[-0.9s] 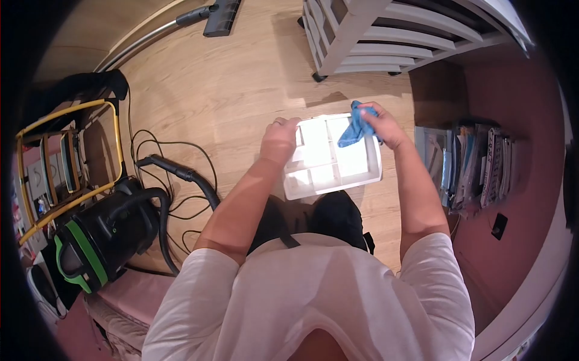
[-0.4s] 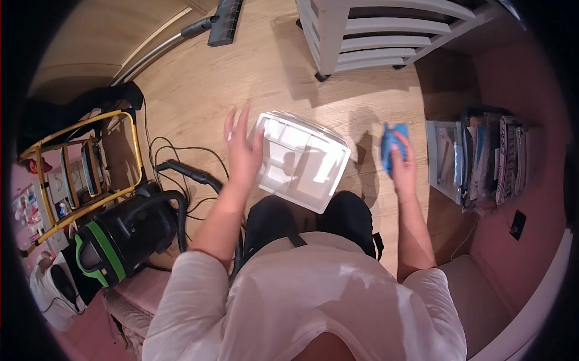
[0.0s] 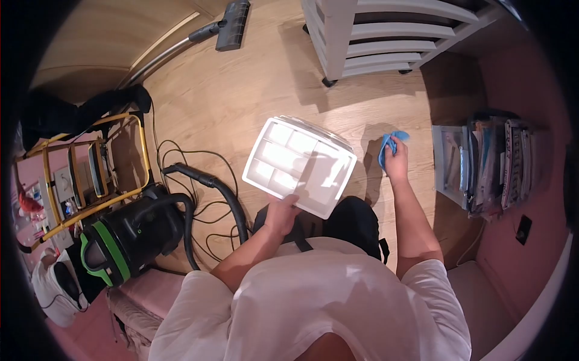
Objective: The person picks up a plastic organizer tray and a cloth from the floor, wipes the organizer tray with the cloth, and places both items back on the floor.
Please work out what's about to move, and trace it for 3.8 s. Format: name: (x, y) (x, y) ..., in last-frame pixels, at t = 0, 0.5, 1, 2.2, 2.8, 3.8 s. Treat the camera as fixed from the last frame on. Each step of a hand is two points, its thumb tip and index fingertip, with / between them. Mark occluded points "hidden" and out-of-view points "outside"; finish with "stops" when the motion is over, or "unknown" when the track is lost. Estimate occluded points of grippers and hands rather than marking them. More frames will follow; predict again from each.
white plastic drawer organizer: (299, 167) (280, 163) (289, 166) (353, 174) (442, 251) (450, 254)
blue cloth: (390, 147) (359, 173) stops
left hand: (296, 196)/(283, 179) (255, 177)/(258, 153) (261, 176)/(265, 149) (305, 184)/(295, 157) (354, 199)/(348, 180) (325, 204)/(323, 193)
right hand: (386, 145)/(390, 136) (340, 161)/(340, 150) (329, 157)/(327, 152) (396, 197)/(397, 178) (432, 283)/(431, 280) (413, 244)/(417, 238)

